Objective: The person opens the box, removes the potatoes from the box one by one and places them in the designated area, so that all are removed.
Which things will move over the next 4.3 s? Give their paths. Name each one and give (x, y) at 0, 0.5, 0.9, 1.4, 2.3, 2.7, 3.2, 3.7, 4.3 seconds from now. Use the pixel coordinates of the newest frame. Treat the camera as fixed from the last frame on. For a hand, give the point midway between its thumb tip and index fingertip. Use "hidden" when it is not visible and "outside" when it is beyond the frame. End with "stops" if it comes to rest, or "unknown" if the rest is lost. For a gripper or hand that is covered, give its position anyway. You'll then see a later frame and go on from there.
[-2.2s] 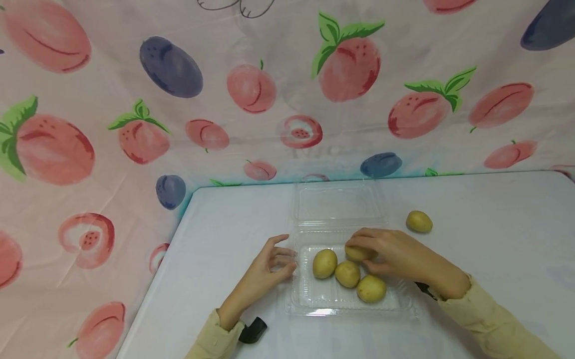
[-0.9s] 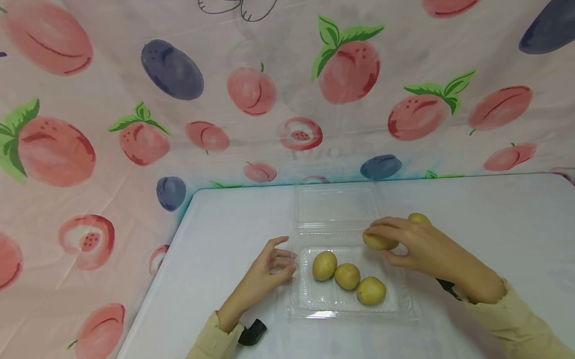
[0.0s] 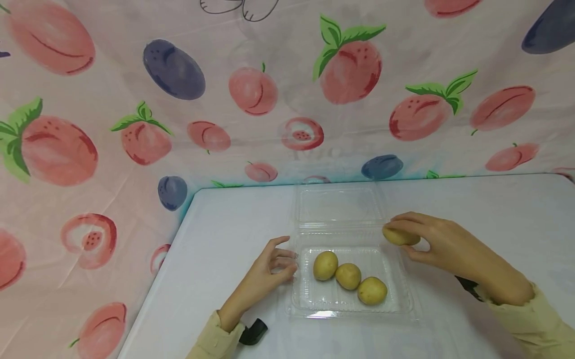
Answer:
long yellow potato: (401, 234) (411, 234) (418, 236) (423, 239) (426, 245) stops
right hand: (396, 238) (407, 238) (414, 240) (420, 242) (426, 246) (424, 249) (425, 246) (419, 248) (412, 252)

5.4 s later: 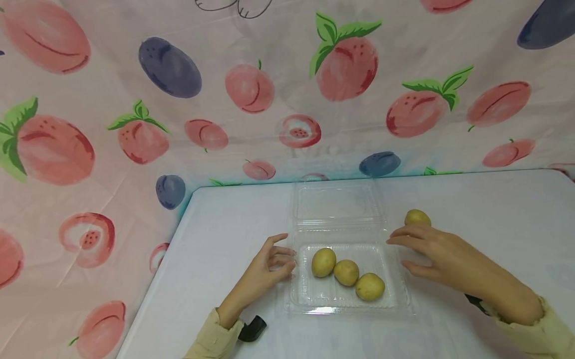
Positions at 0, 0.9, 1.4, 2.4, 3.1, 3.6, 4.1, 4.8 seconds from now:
oval yellow potato: (369, 287) (369, 287) (369, 287) (369, 287) (370, 286) (370, 285) (375, 279) (381, 270)
right hand: (397, 255) (378, 266) (372, 274) (366, 288) (366, 289) (367, 288) (372, 281) (380, 273)

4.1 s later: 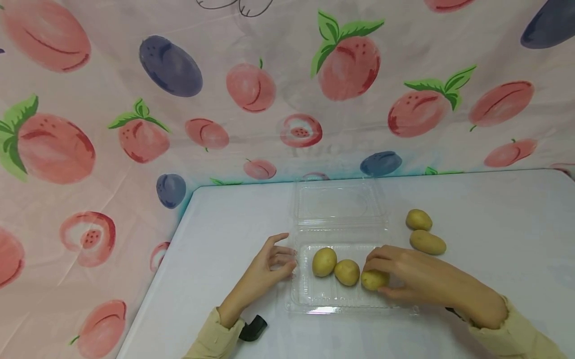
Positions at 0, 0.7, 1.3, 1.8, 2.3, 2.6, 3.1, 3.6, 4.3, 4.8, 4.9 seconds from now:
oval yellow potato: (376, 279) (382, 270) (390, 261) (399, 253) (407, 247) (410, 244) (417, 238) (425, 235) (433, 229) (438, 226) (438, 226)
right hand: (373, 281) (381, 274) (390, 266) (398, 261) (403, 253) (407, 249) (411, 244) (423, 239) (432, 234) (437, 231) (438, 231)

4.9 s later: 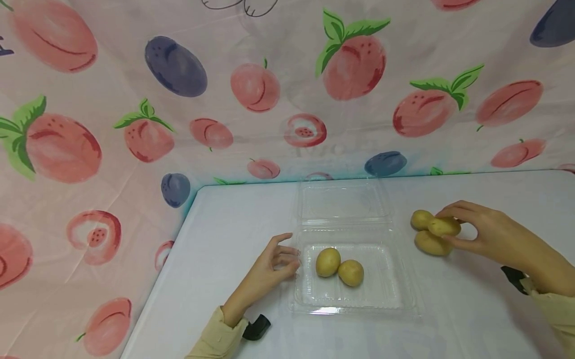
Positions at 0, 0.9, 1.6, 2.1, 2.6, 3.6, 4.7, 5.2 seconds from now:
right hand: (443, 232) (449, 232) (451, 234) (450, 235) (446, 233) (417, 237) (391, 250) (380, 253)

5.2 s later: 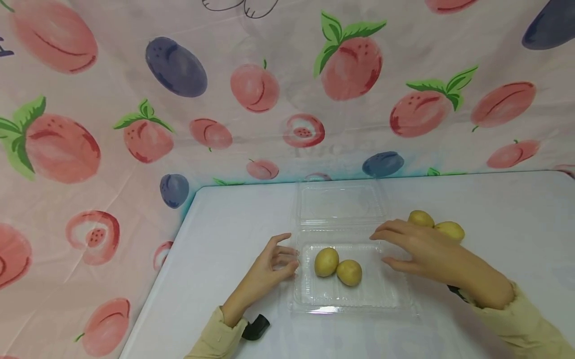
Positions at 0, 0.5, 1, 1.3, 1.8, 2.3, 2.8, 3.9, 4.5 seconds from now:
right hand: (378, 252) (370, 254) (362, 256) (357, 258) (357, 262) (354, 262) (348, 265) (345, 275) (344, 276)

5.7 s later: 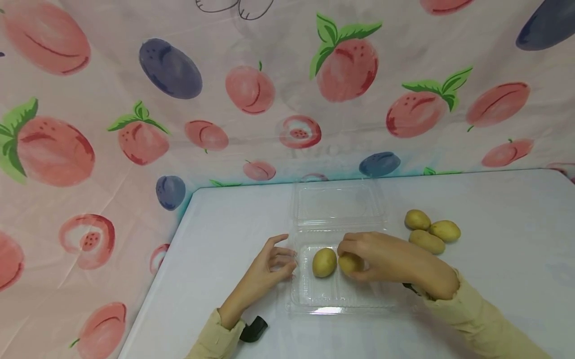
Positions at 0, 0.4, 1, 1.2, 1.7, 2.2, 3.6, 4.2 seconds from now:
round yellow potato: (350, 263) (357, 258) (370, 248) (374, 245) (383, 241) (390, 236) (421, 234) (440, 235)
right hand: (347, 266) (353, 264) (367, 254) (370, 251) (378, 246) (386, 242) (416, 238) (437, 240)

